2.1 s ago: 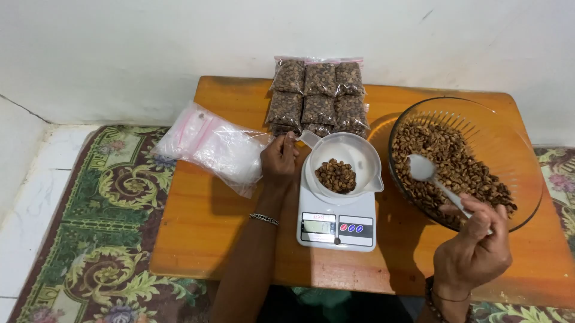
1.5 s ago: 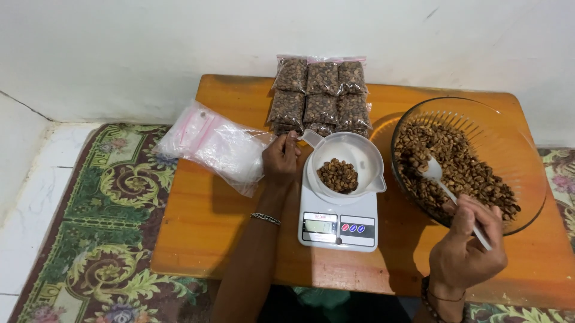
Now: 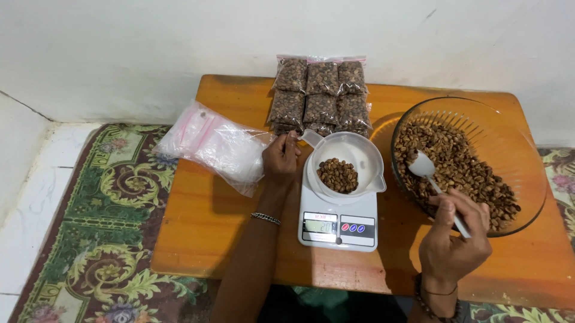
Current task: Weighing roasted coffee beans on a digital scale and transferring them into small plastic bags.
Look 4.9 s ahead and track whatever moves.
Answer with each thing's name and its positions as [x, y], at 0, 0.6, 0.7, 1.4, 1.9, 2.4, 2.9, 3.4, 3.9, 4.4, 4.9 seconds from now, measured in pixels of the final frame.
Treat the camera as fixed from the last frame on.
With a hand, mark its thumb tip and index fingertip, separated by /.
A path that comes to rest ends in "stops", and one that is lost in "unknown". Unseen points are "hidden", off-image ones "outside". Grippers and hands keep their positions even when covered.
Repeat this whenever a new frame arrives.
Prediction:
metal spoon: [435, 186] [397, 190] [407, 187] [448, 187] [405, 195] [428, 187] [434, 191] [439, 191] [389, 197] [436, 189] [452, 194]
right hand: [446, 200]/[439, 200] [406, 217]/[401, 213] [416, 216]/[416, 212] [466, 203]/[456, 202] [419, 222]/[415, 214] [436, 211]/[431, 205] [437, 203]/[434, 203] [457, 218]/[452, 211] [394, 222]/[392, 217] [436, 200]/[431, 203] [472, 210]/[462, 207]

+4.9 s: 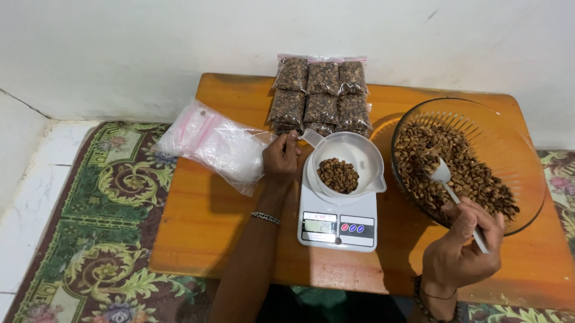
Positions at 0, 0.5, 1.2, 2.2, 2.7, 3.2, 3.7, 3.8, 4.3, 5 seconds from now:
metal spoon: [453, 195] [404, 196] [469, 181] [399, 191] [436, 180] [448, 185] [387, 188] [392, 188] [431, 187] [407, 190]
right hand: [472, 210]/[462, 207] [416, 218]/[409, 212] [465, 197]/[460, 191] [406, 219]/[401, 211] [435, 194]/[435, 184] [468, 203]/[458, 195] [391, 216]/[388, 205] [395, 217]/[393, 205] [443, 199]/[435, 193] [425, 218]/[418, 204]

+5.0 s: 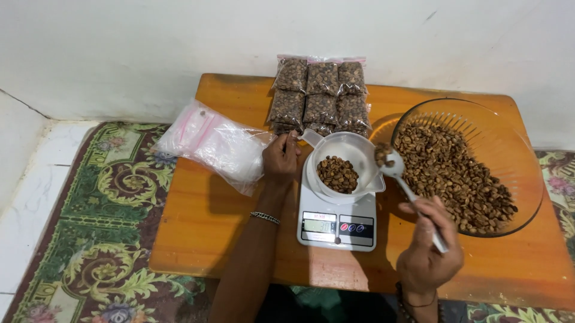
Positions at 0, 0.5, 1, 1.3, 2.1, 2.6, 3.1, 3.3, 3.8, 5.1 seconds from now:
metal spoon: [407, 190] [453, 182] [455, 205] [484, 165] [457, 173] [480, 209] [485, 189] [457, 190] [443, 184] [435, 185]
right hand: [424, 218]/[418, 204] [463, 202]/[456, 192] [449, 205]/[443, 199] [491, 176]/[480, 167] [485, 204]/[476, 190] [514, 197]/[495, 207] [546, 214]/[509, 205] [509, 201]/[481, 216] [456, 189]/[449, 194] [459, 200]/[446, 198]

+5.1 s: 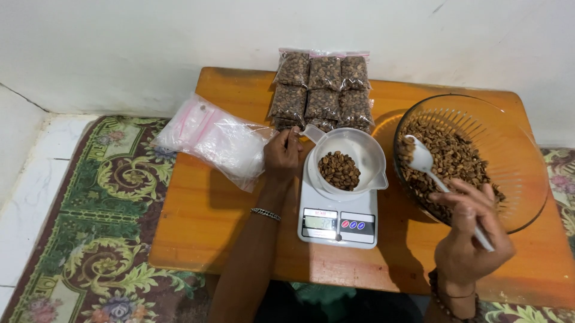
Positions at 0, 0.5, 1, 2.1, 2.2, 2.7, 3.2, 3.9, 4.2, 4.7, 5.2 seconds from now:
metal spoon: [440, 183] [430, 176] [434, 181] [443, 173] [451, 174] [448, 178] [394, 186] [435, 179] [440, 177] [440, 180] [406, 186]
right hand: [465, 199]/[450, 196] [435, 197]/[426, 191] [442, 189]/[433, 191] [444, 191]/[434, 187] [448, 187]/[442, 182] [464, 193]/[450, 190] [396, 208]/[390, 201] [436, 191]/[427, 192] [444, 188]/[434, 190] [456, 188]/[441, 191] [416, 205]/[407, 201]

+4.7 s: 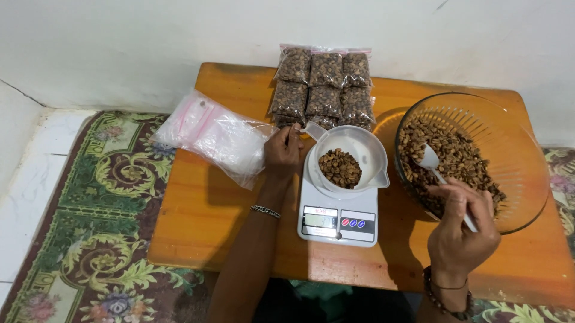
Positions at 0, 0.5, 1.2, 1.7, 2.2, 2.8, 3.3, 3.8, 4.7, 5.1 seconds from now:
metal spoon: [441, 179] [407, 186] [440, 179] [440, 181] [452, 173] [448, 178] [414, 173] [458, 153] [465, 178] [468, 181]
left hand: [297, 129]/[303, 140] [297, 130]/[302, 142] [297, 130]/[302, 141] [297, 130]/[301, 144] [297, 130]/[301, 145] [297, 130]/[301, 143] [297, 133]/[301, 145] [298, 133]/[300, 147] [266, 146]/[267, 150] [269, 152]/[262, 141]
right hand: [457, 188]/[441, 191] [417, 205]/[408, 200] [443, 192]/[434, 191] [464, 205]/[445, 202] [449, 187]/[443, 183] [471, 192]/[451, 191] [423, 197]/[421, 188] [464, 157]/[456, 156] [456, 169]/[441, 179] [458, 171]/[441, 181]

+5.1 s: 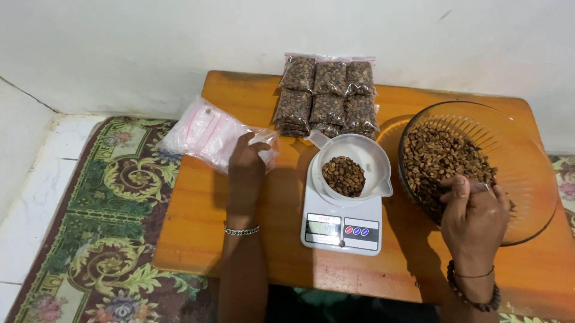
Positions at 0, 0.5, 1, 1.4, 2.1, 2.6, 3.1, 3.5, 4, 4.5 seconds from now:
small clear zip bag: hidden hidden [262, 148] [278, 149] [385, 153] [357, 159] [369, 179] [369, 175] [351, 175] [360, 218]
left hand: [270, 157]/[263, 146] [273, 158]/[262, 146] [269, 137]/[264, 138] [250, 129]/[257, 129] [323, 100]/[337, 99] [361, 153]/[359, 132] [372, 188]/[357, 185] [358, 193]/[351, 194] [335, 177]/[336, 171] [343, 213]/[345, 209]
right hand: [460, 176]/[444, 186] [459, 175]/[443, 187] [458, 175]/[443, 186] [459, 178]/[482, 167] [399, 177]/[386, 166] [383, 186]/[385, 187] [377, 204]/[388, 211] [390, 160]/[393, 173] [355, 146]/[372, 130] [365, 152]/[371, 152]

